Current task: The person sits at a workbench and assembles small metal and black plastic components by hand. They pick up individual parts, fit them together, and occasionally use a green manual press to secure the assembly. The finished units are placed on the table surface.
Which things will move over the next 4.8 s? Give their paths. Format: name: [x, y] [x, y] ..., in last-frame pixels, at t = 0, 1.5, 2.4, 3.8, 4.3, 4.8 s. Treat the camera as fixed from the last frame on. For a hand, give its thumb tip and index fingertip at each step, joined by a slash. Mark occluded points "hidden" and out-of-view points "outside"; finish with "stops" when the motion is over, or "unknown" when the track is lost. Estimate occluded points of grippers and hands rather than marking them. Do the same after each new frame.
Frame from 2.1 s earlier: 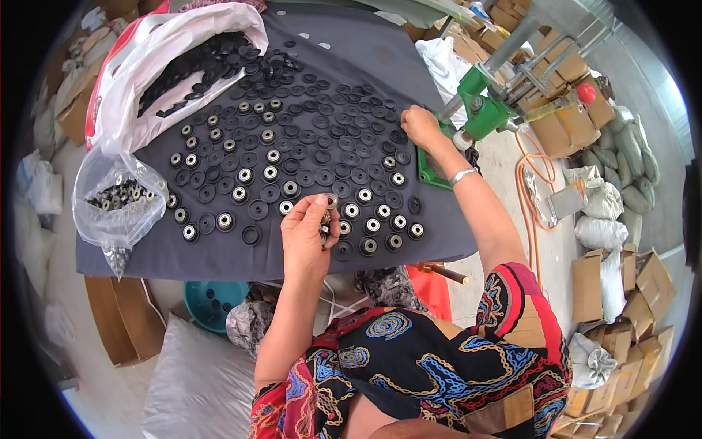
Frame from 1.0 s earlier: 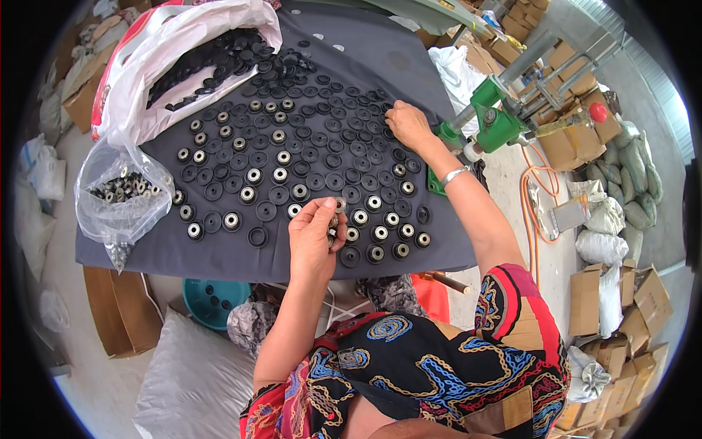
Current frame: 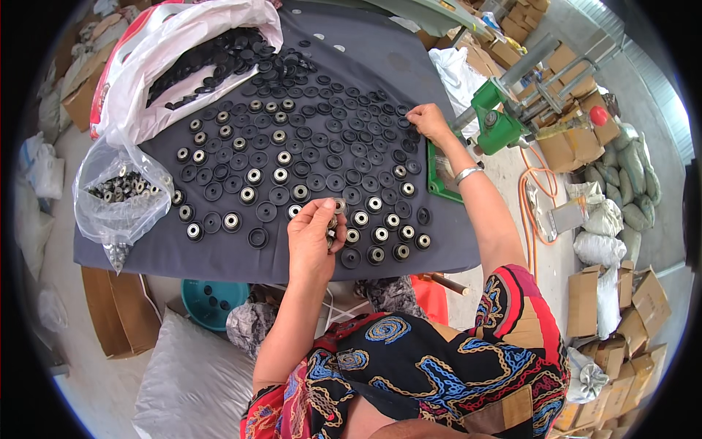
handful of metal bearings: [331, 227] [316, 226] [310, 225] [307, 221] stops
metal bearing: hidden [402, 127] [387, 132] [391, 136] stops
metal bearing: hidden hidden hidden [408, 143] [399, 152] [399, 154]
left hand: [327, 199]/[336, 205] [301, 197]/[321, 198] [287, 197]/[310, 196] [282, 198]/[305, 190] [282, 199]/[304, 192] [275, 198]/[302, 188]
right hand: [407, 117]/[406, 117] [398, 135]/[396, 123] [389, 137]/[388, 129] [406, 148]/[406, 139] [400, 157]/[400, 149] [356, 203]/[352, 191]

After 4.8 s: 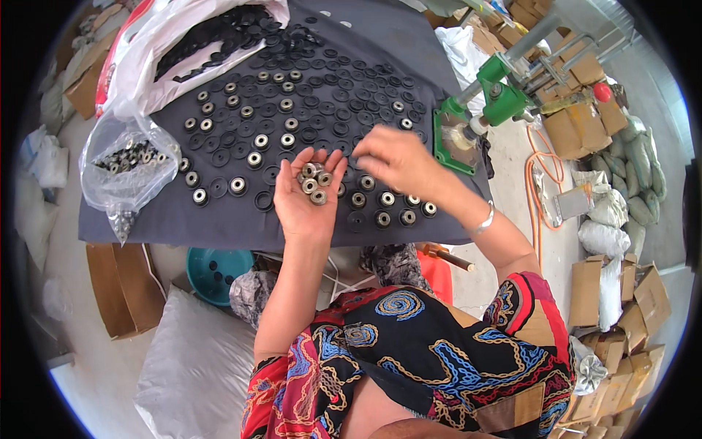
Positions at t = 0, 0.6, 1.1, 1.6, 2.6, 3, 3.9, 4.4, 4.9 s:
metal bearing: hidden hidden hidden hidden hidden hidden [412, 83] [396, 63] [404, 68]
left hand: [283, 162]/[309, 152] [274, 164]/[304, 151] [284, 163]/[310, 155] [287, 163]/[313, 155] [295, 164]/[314, 160] [297, 165]/[318, 158] stops
right hand: [363, 166]/[360, 155] [319, 208]/[313, 193] [415, 94]/[418, 89] [411, 100]/[412, 96] [326, 183]/[317, 171] [330, 174]/[320, 162] [412, 87]/[412, 80] [396, 70]/[392, 60] [405, 72]/[403, 64]

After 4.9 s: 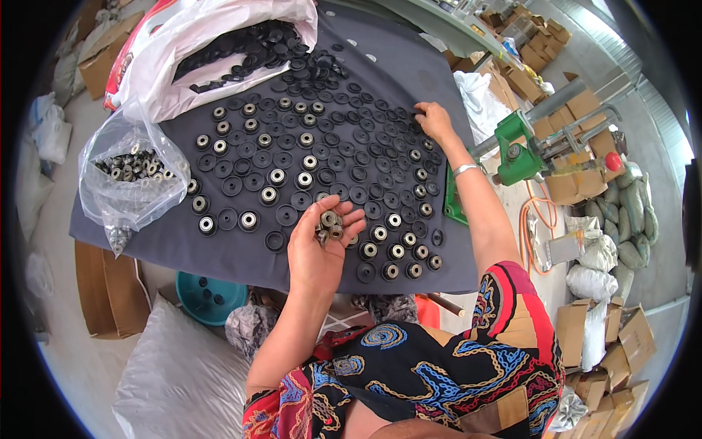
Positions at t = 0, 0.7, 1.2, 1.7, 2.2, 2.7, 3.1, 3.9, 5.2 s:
handful of metal bearings: [329, 226] [318, 221] [318, 225] [333, 230] [334, 230] [330, 230] [329, 234] [305, 227] [314, 221]
metal bearing: [419, 112] [430, 132] stops
metal bearing: hidden hidden hidden [338, 211] [353, 161] [339, 113] stops
left hand: [311, 206]/[335, 200] [298, 204]/[324, 190] [304, 205]/[319, 195] [327, 205]/[331, 206] [331, 209]/[333, 208] [327, 209]/[331, 206] [327, 211]/[331, 208] [284, 203]/[309, 187] [290, 200]/[318, 191]
right hand: [418, 116]/[417, 107] [330, 242]/[325, 228] [334, 237]/[336, 230] [343, 221]/[336, 205] [360, 169]/[352, 154] [340, 119]/[335, 110] [337, 122]/[332, 114] [325, 230]/[312, 222] [357, 119]/[358, 112]

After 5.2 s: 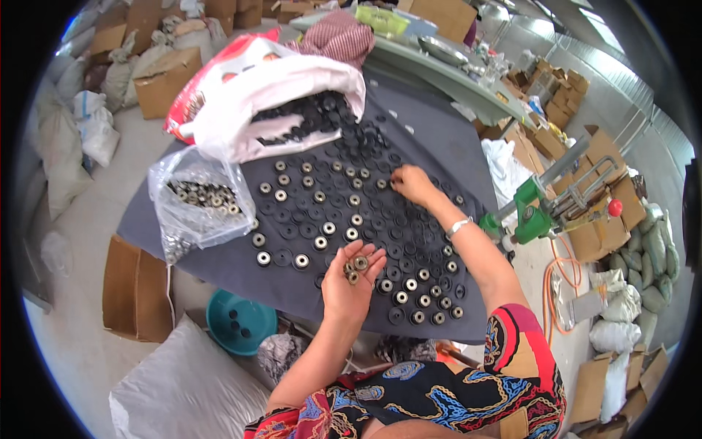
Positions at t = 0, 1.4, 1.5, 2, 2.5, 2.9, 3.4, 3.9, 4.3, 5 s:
metal bearing: hidden [355, 254] [355, 255] [403, 159] [397, 153] [395, 153] [392, 155] [388, 158] stops
left hand: [336, 249]/[361, 244] [346, 248]/[353, 256] [347, 249]/[354, 256] [353, 254]/[360, 254] [356, 256]/[364, 256] [357, 259]/[365, 257] [364, 259]/[369, 257] [345, 252]/[361, 248] [331, 250]/[356, 245] [338, 254]/[360, 251]
right hand: [394, 186]/[395, 180] [362, 266]/[359, 250] [362, 265]/[358, 249] [403, 165]/[403, 155] [395, 157]/[395, 150] [396, 157]/[395, 150] [393, 160]/[392, 153] [389, 160]/[387, 156] [346, 202]/[342, 193] [333, 143]/[331, 140]

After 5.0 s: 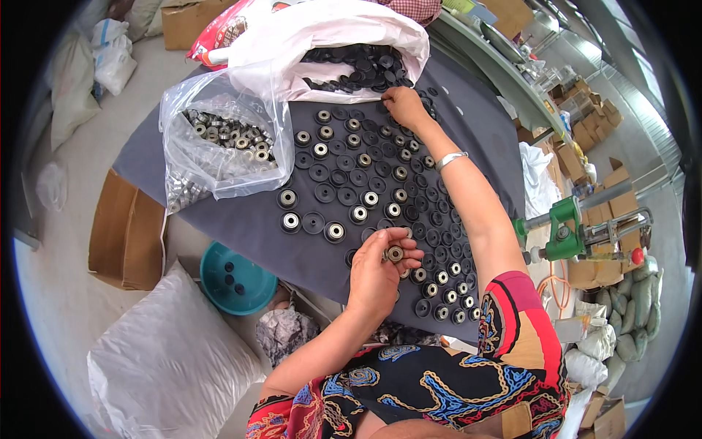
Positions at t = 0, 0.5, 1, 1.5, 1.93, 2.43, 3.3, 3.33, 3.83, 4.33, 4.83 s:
handful of metal bearings: [393, 254] [374, 241] [370, 234] hidden hidden hidden hidden hidden hidden hidden hidden
metal bearing: [385, 100] [386, 113] [388, 132] stops
metal bearing: hidden hidden hidden hidden [396, 121] [381, 106] [382, 113] stops
metal bearing: hidden hidden hidden hidden [389, 246] [386, 249] [374, 239] [374, 241] [395, 241] [465, 148] [453, 148]
left hand: [382, 231]/[406, 233] [348, 222]/[381, 212] [350, 218]/[379, 203] [335, 222]/[363, 206] [356, 221]/[390, 213] [363, 226]/[393, 221] [343, 220]/[370, 210] [338, 221]/[364, 209] [366, 224]/[388, 217] [374, 226]/[398, 220] [384, 231]/[403, 227]
right hand: [386, 104]/[384, 101] [384, 136]/[379, 128] [378, 248]/[370, 233] [371, 253]/[359, 243] [399, 126]/[396, 114] [381, 116]/[379, 107] [373, 193]/[370, 183] [370, 229]/[368, 218] [396, 251]/[391, 248] [461, 153]/[459, 143] [449, 151]/[449, 142]

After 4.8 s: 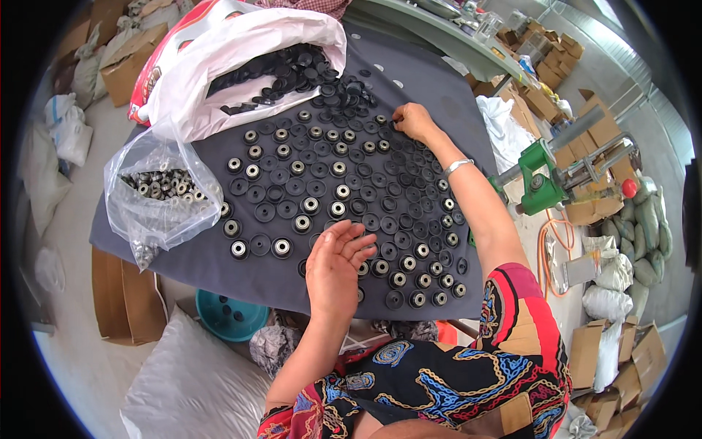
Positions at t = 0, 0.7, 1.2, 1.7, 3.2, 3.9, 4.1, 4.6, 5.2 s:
handful of metal bearings: hidden hidden hidden [160, 188] [295, 256] [317, 266] [328, 259] [348, 260] [347, 255]
metal bearing: hidden hidden hidden hidden hidden hidden hidden [350, 237] [432, 136]
left hand: [328, 234]/[349, 223] [335, 230]/[354, 221] [326, 234]/[333, 222] [319, 239]/[327, 223] [274, 232]/[293, 211] [300, 230]/[315, 220] [305, 229]/[321, 222] [337, 228]/[346, 234] [328, 228]/[350, 225]
right hand: [396, 127]/[394, 118] [362, 107]/[359, 102] [159, 185]/[157, 172] [159, 195]/[154, 178] [277, 262]/[277, 252] [309, 265]/[304, 260] [326, 240]/[320, 230] [358, 247]/[352, 228] [433, 139]/[431, 131]

